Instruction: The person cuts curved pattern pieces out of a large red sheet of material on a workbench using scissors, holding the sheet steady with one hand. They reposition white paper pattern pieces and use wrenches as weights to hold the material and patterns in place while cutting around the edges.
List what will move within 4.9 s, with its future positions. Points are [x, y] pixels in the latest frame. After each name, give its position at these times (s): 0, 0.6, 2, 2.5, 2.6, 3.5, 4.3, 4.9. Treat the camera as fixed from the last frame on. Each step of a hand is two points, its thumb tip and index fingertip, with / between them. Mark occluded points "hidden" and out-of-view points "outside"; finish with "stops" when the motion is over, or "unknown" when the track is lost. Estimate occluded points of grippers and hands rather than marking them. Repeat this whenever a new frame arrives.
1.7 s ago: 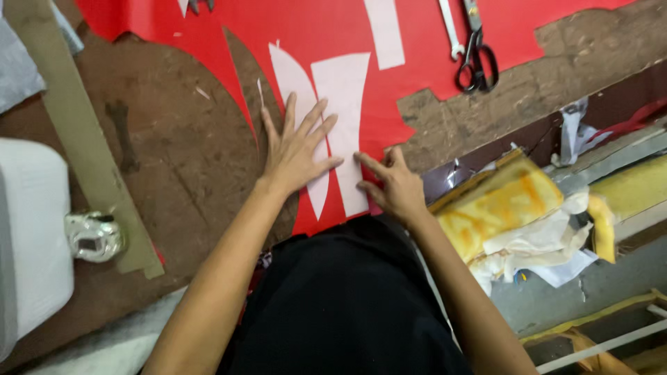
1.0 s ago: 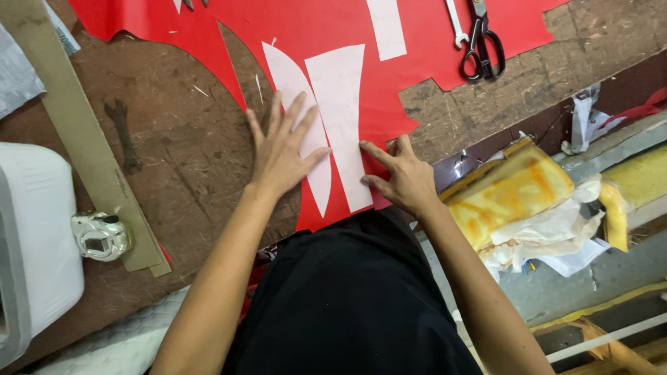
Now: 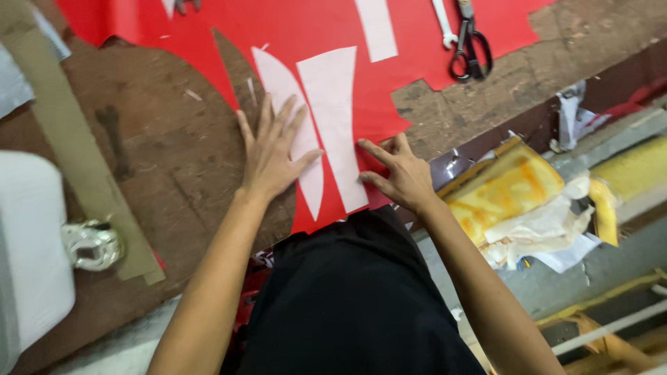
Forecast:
flared white paper pattern: [333, 117] [341, 104] stops
flared white paper pattern: [375, 21] [375, 21] [359, 88] [364, 85] [364, 85] [369, 81] stops
left hand: [322, 155]/[303, 106] [339, 165]/[324, 115] [332, 153]/[316, 111] [369, 125]/[354, 74] [368, 125]/[357, 73] [346, 133]/[327, 78] [335, 126]/[311, 72] [306, 150]/[280, 104]
right hand: [361, 181]/[361, 142] [393, 143]/[399, 122] [373, 173]/[382, 153] [393, 154]/[400, 126] [393, 152]/[400, 127] [372, 139]/[380, 100] stops

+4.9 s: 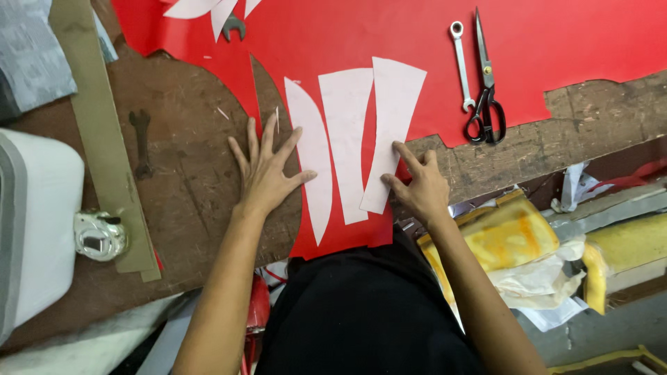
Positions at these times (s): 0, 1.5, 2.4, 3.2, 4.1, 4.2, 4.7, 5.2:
flared white paper pattern: [346, 135] [346, 135] [346, 135] [346, 125] [344, 134] [342, 133] [372, 133] [367, 134]
flared white paper pattern: [392, 125] [389, 119] [407, 106] [387, 86] [425, 7] stops
small pale marking pen: hidden hidden [444, 30] [408, 12] [393, 46] [391, 50] [383, 69] [381, 61]
left hand: [317, 179]/[300, 133] [348, 163]/[345, 147] [369, 174]/[355, 162] [359, 175]/[350, 159] [366, 200]/[339, 193] [366, 200]/[341, 191] [387, 208]/[366, 194] [379, 212]/[361, 198]
right hand: [384, 180]/[398, 145] [420, 64]/[425, 37] [434, 55]/[416, 42] [398, 26]/[386, 8] [370, 56]/[357, 34] [358, 86]/[345, 57] [380, 89]/[374, 70] [375, 82]/[378, 67]

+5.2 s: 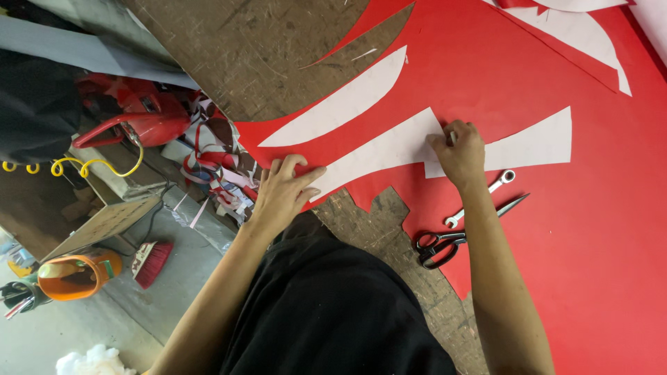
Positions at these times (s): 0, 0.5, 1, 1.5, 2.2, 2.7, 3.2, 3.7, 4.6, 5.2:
flared white paper pattern: [384, 151] [386, 153] [390, 153] [389, 157] [396, 164] [396, 161] [387, 163] [379, 157] stops
flared white paper pattern: [515, 149] [515, 149] [548, 156] [582, 181] [582, 181] [582, 181] [582, 181] [582, 181] [590, 174] [396, 119]
small pale marking pen: [452, 136] [462, 138] [531, 170] [455, 162] [465, 184] hidden hidden hidden hidden hidden
left hand: [316, 193]/[323, 171] [316, 194]/[322, 171] [321, 181]/[334, 161] [319, 192]/[328, 167] [320, 186]/[326, 168] [314, 194]/[315, 173] [312, 207]/[311, 188] [308, 198]/[308, 179] [274, 177]/[272, 161] [316, 161]/[318, 143]
right hand: [431, 140]/[445, 137] [446, 135]/[457, 130] [520, 171]/[527, 153] [438, 162]/[452, 141] [446, 177]/[461, 164] [451, 170]/[463, 161] [443, 163]/[456, 152] [438, 155]/[451, 145] [549, 155]/[552, 150] [368, 144]/[369, 128]

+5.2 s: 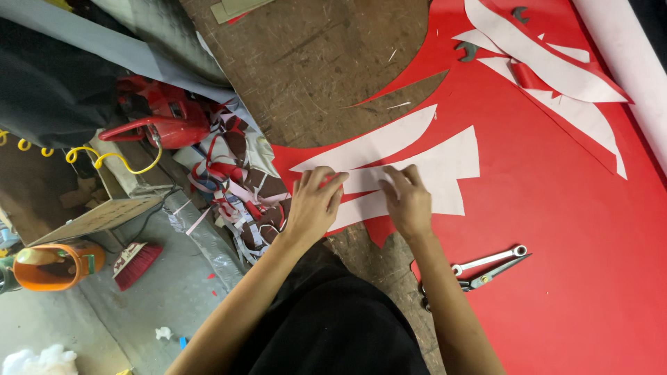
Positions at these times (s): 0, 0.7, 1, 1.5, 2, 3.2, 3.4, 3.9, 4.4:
flared white paper pattern: [384, 203] [384, 203] [384, 203] [384, 203] [384, 203] [384, 203] [384, 203] [397, 198] [398, 198]
flared white paper pattern: [422, 167] [409, 163] [408, 161] [407, 162] [396, 168] [407, 162] stops
left hand: [340, 192]/[345, 175] [335, 197]/[341, 181] [330, 200]/[336, 185] [329, 201]/[334, 187] [314, 193]/[318, 173] [318, 206]/[331, 187] [315, 207]/[331, 189] [320, 222]/[318, 194] [321, 220]/[318, 191]
right hand: [389, 184]/[392, 170] [456, 156]/[476, 137] [452, 153]/[473, 136] [451, 156]/[473, 139] [421, 149]/[429, 126] [459, 160]/[475, 139] [459, 161]/[476, 140] [442, 199]/[452, 176] [443, 198]/[453, 175]

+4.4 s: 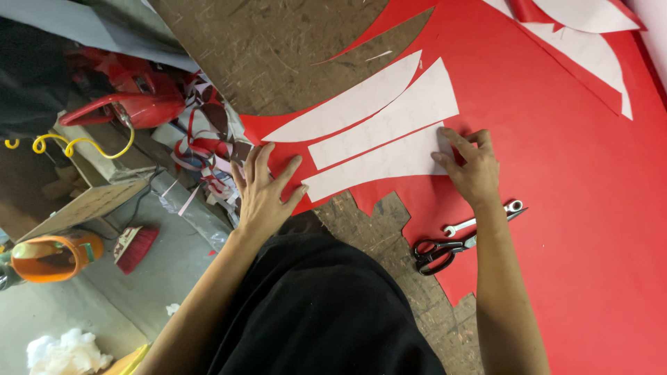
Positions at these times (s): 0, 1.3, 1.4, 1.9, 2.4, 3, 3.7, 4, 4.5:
small pale marking pen: hidden hidden hidden hidden hidden hidden hidden [420, 101] [371, 98]
left hand: [305, 192]/[299, 162] [313, 193]/[311, 166] [312, 193]/[311, 166] [312, 194]/[310, 162] [311, 188]/[305, 154] [259, 221]/[255, 196] [238, 139]/[239, 123] [326, 6]/outside outside
right hand: [434, 157]/[444, 131] [442, 135]/[451, 112] [442, 136]/[451, 113] [435, 149]/[452, 114] [442, 143]/[460, 112] [489, 121]/[490, 111] [480, 141]/[496, 128] [415, 94]/[424, 88] outside/[466, 12]

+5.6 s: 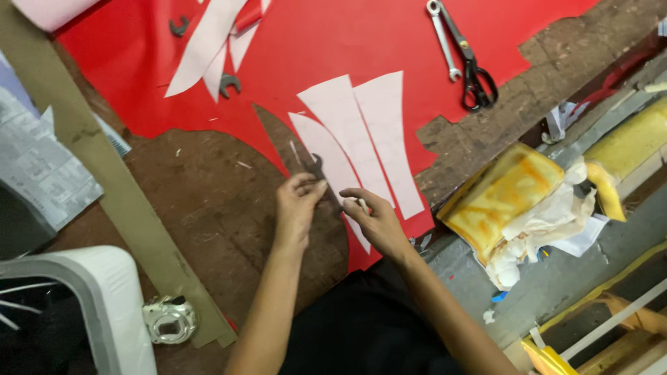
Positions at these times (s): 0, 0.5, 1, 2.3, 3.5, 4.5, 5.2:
dark open-ended wrench: [326, 185] [332, 166] stops
black-handled scissors: [470, 65] [470, 65] [470, 65] [470, 65] [466, 54] [466, 298] [405, 321]
small pale marking pen: [361, 204] [351, 180] hidden hidden [423, 66] [423, 66] hidden
left hand: [320, 185]/[314, 179] [321, 182]/[310, 155] [330, 188]/[310, 154] [329, 192]/[314, 157] [352, 234]/[328, 193] [360, 262]/[359, 267] [355, 263]/[354, 270]
right hand: [346, 209]/[346, 198] [335, 186]/[338, 179] [356, 232]/[360, 207] [376, 248]/[374, 225] [462, 68]/[473, 45] [477, 290]/[464, 296] [418, 347]/[403, 330]

